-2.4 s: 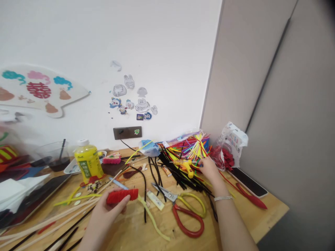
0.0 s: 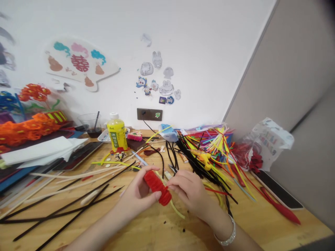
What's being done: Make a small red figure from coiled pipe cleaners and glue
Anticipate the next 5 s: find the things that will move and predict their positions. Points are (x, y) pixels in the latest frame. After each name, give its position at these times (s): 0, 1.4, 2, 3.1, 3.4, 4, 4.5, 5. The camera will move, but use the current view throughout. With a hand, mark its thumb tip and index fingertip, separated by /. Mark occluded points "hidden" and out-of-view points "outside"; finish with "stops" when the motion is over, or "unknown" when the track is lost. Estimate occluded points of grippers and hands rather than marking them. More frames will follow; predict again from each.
red pipe cleaner coil: (158, 188) (158, 189) (157, 189) (153, 182) (156, 190) (156, 188) (151, 180) (155, 188)
red pipe cleaner: (208, 189) (206, 194) (203, 193) (182, 183) (176, 180) hidden hidden (169, 191)
left hand: (163, 191)/(159, 171) (162, 194)/(154, 182) (164, 194)/(166, 182) (159, 183)/(161, 178) (162, 192)/(165, 186) (161, 193)/(164, 183) (157, 183)/(158, 175) (161, 192)/(164, 185)
right hand: (170, 186)/(167, 189) (168, 184)/(165, 186) (166, 188)/(159, 188) (167, 186)/(163, 189) (166, 182)/(166, 185) (162, 181)/(165, 187) (160, 194)/(158, 197) (167, 191)/(169, 192)

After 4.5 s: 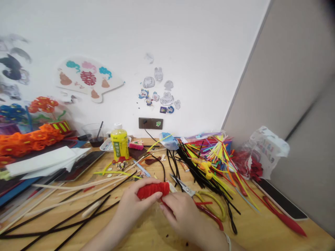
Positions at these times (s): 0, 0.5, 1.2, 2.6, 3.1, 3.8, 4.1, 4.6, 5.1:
red pipe cleaner coil: (153, 190) (157, 198) (156, 193) (153, 189) (154, 190) (157, 197) (157, 197) (155, 192) (158, 196)
red pipe cleaner: hidden (172, 201) (172, 205) (163, 199) (168, 201) (171, 200) hidden hidden hidden
left hand: (159, 193)/(160, 185) (164, 202)/(167, 195) (162, 195)/(162, 189) (159, 189)/(158, 184) (160, 191)/(159, 185) (164, 201)/(165, 196) (164, 201)/(165, 196) (163, 192)/(162, 189) (165, 198)/(165, 192)
right hand: (162, 204)/(160, 207) (170, 200)/(171, 201) (175, 211)/(175, 209) (165, 203)/(164, 207) (172, 203)/(175, 209) (170, 198)/(171, 203) (167, 204)/(169, 208) (170, 202)/(165, 203) (170, 194)/(170, 198)

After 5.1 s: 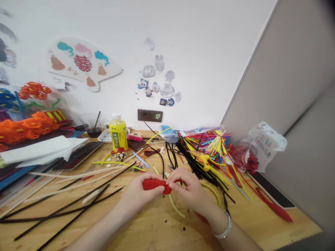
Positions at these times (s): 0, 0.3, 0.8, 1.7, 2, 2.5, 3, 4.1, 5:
red pipe cleaner coil: (157, 185) (158, 189) (152, 179) (156, 185) (157, 185) (157, 183) (160, 175) (195, 148) (154, 177)
left hand: (165, 187)/(164, 182) (165, 193)/(164, 186) (159, 178)/(156, 174) (163, 187)/(163, 183) (163, 187)/(163, 183) (163, 183)/(161, 178) (155, 169)/(157, 168) (156, 168)/(158, 170) (164, 183)/(161, 177)
right hand: (170, 183)/(169, 187) (170, 183)/(172, 186) (162, 182)/(158, 189) (167, 183)/(168, 185) (166, 182)/(166, 177) (163, 192)/(162, 181) (165, 184)/(165, 180) (195, 156)/(198, 153) (163, 184)/(162, 176)

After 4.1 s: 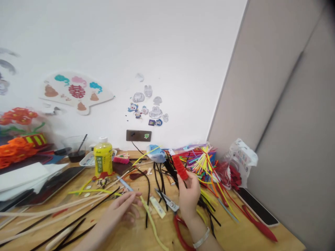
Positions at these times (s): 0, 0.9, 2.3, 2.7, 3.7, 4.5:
red pipe cleaner coil: (180, 168) (138, 204) (137, 214) (130, 242) outside (132, 242)
left hand: (139, 193)/(143, 195) (147, 210)/(145, 203) (137, 198)/(143, 205) (139, 223)/(137, 226) (138, 236)/(139, 232) (147, 229)/(149, 226)
right hand: (180, 176)/(183, 173) (147, 212)/(146, 202) (151, 212)/(145, 207) (146, 227)/(139, 224) (143, 233)/(136, 236) (145, 227)/(141, 228)

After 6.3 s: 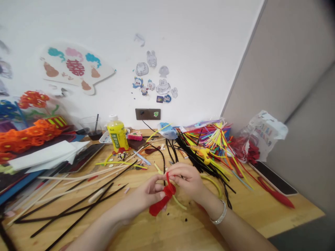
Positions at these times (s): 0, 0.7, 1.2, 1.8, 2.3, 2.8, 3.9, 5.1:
red pipe cleaner coil: (162, 199) (161, 200) (154, 195) (151, 184) (151, 180) (161, 194) (162, 185) (154, 180)
red pipe cleaner: (168, 177) (172, 173) (181, 178) (169, 170) (172, 196) (177, 203) (182, 180) (176, 191)
left hand: (169, 193)/(169, 184) (170, 196)/(170, 185) (161, 190)/(164, 180) (159, 177)/(159, 172) (158, 174)/(156, 168) (169, 194)/(164, 187) (168, 191)/(168, 184) (157, 182)/(162, 180)
right hand: (169, 177)/(165, 179) (179, 167)/(179, 173) (181, 156)/(185, 164) (171, 177)/(169, 162) (163, 189)/(163, 191) (162, 190)/(161, 193) (165, 186)/(167, 184) (166, 192)/(164, 196)

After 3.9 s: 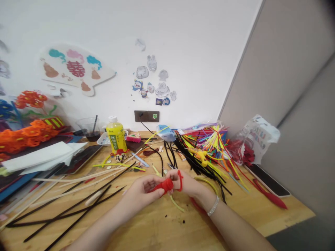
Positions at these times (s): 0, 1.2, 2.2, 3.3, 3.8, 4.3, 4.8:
red pipe cleaner coil: (161, 186) (153, 182) (156, 178) (156, 186) (153, 182) (159, 191) (152, 180)
red pipe cleaner: (181, 181) (175, 193) (173, 188) (165, 193) (162, 182) (166, 177) hidden
left hand: (167, 192)/(166, 185) (155, 183)/(160, 182) (159, 180)/(162, 174) (156, 189)/(163, 189) (154, 183)/(159, 185) (162, 197)/(166, 188) (156, 175)/(160, 170)
right hand: (164, 188)/(166, 186) (165, 193)/(162, 197) (164, 188)/(164, 190) (171, 204)/(166, 201) (160, 188)/(161, 187) (163, 178)/(167, 180) (161, 178)/(161, 176)

